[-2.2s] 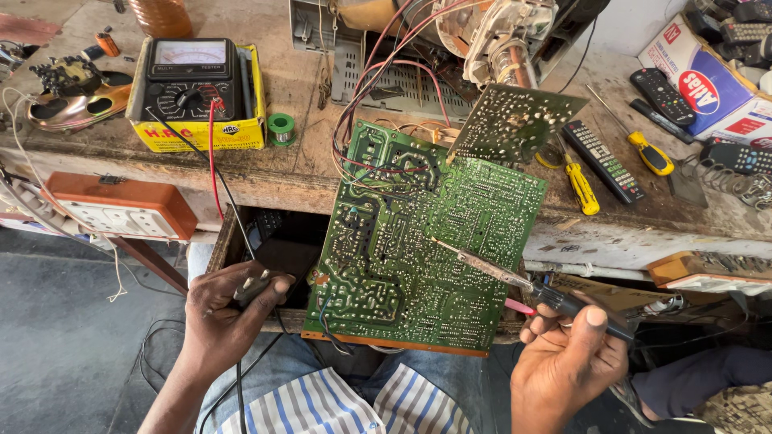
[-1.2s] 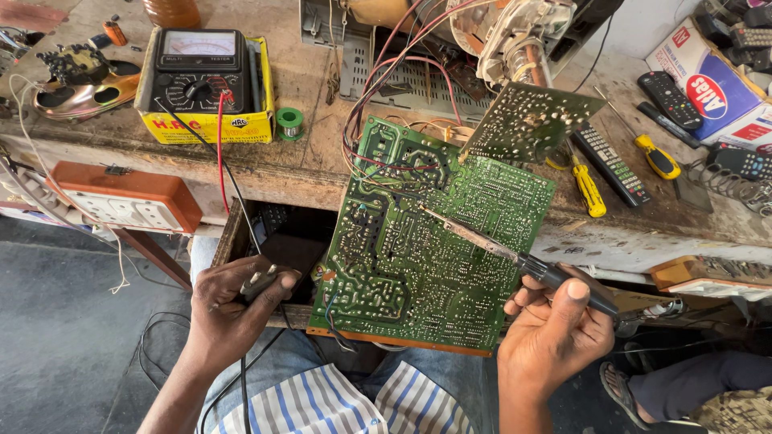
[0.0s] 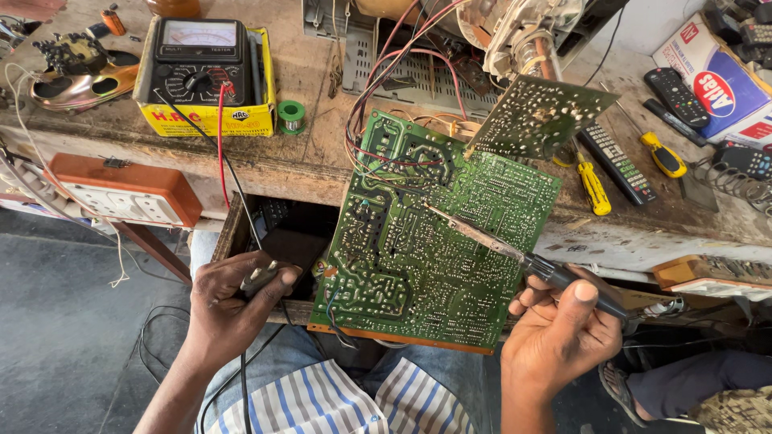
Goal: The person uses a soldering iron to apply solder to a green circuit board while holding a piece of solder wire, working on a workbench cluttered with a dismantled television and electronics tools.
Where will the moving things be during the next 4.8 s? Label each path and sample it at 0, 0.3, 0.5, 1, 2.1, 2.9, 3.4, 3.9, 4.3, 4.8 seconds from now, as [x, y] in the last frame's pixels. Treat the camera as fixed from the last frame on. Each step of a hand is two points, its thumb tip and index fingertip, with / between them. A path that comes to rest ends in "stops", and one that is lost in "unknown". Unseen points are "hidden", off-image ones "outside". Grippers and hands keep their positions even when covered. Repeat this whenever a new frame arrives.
right hand: [586, 285]/[566, 274] [581, 287]/[565, 276] [580, 287]/[565, 276] [582, 289]/[566, 276] [591, 295]/[567, 280] [587, 291]/[557, 286] [587, 294]/[553, 289] [587, 295]/[549, 296] [583, 295]/[550, 288] [574, 288]/[541, 285]

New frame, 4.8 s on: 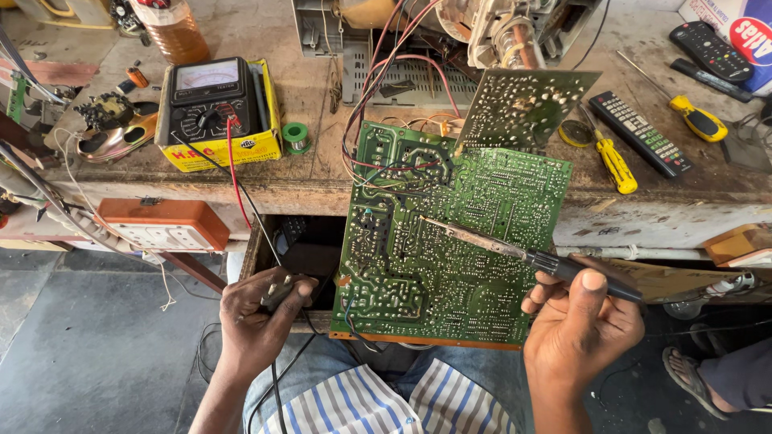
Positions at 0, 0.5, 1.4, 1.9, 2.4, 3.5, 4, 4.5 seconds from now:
black-handled soldering iron: [534, 259] [528, 272] [527, 275] [528, 275] [525, 281] [517, 291] [502, 325] [523, 309]
right hand: [594, 274]/[561, 273] [579, 298]/[574, 280] [576, 303]/[577, 284] [579, 302]/[577, 282] [572, 313]/[573, 290] [556, 320]/[568, 293] [528, 360]/[549, 325] [567, 338]/[568, 310]

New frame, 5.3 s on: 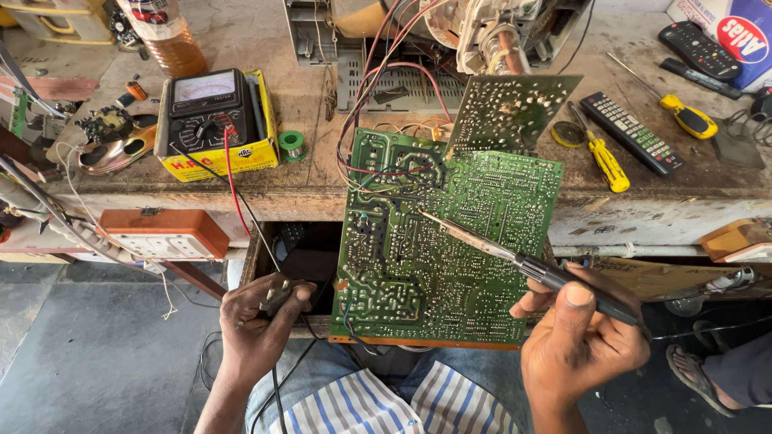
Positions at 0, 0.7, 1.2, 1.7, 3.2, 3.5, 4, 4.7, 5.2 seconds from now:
black-handled soldering iron: [526, 265] [523, 266] [523, 265] [519, 268] [542, 283] [539, 284] [498, 320] [493, 318] [492, 317]
right hand: [575, 290]/[571, 274] [572, 290]/[570, 274] [573, 291]/[573, 276] [566, 296]/[568, 276] [594, 318]/[593, 291] [590, 312]/[584, 290] [512, 358]/[532, 330] stops

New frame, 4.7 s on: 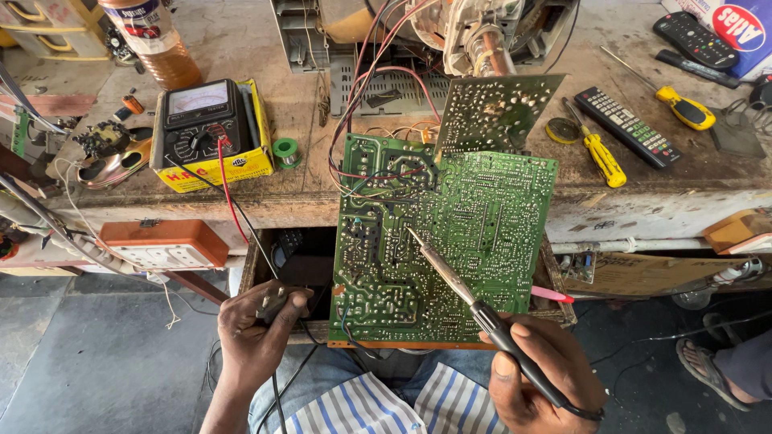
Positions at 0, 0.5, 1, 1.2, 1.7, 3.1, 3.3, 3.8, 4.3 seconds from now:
black-handled soldering iron: [487, 318] [486, 318] [494, 319] [502, 318] [504, 312] [491, 300] [490, 301] [488, 302] [482, 305]
right hand: [502, 356]/[521, 325] [503, 357]/[522, 326] [515, 361]/[532, 328] [525, 355]/[542, 323] [526, 346]/[543, 317] [510, 332]/[525, 304] [510, 334]/[524, 304] [506, 333]/[522, 308] [497, 344]/[515, 316]

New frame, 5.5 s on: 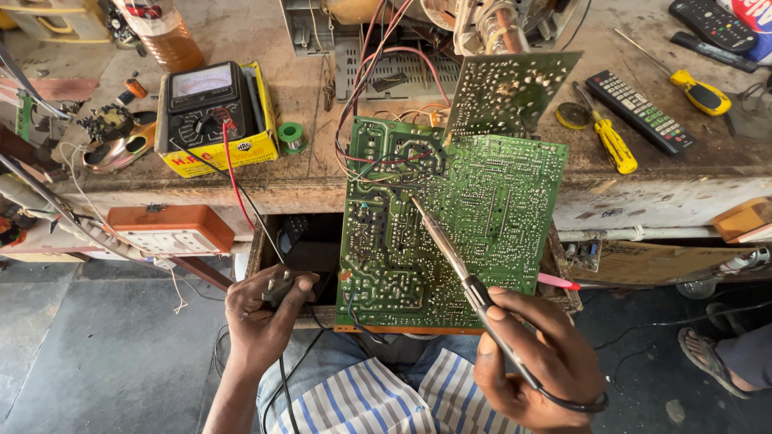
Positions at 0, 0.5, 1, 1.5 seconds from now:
black-handled soldering iron: [479, 294] [479, 295] [513, 290] outside
left hand: [309, 278]/[310, 274] [309, 277]/[311, 274] [301, 279]/[303, 275] [286, 258]/[260, 226]
right hand: [487, 335]/[497, 311] [486, 334]/[498, 308] [526, 334]/[547, 306] outside

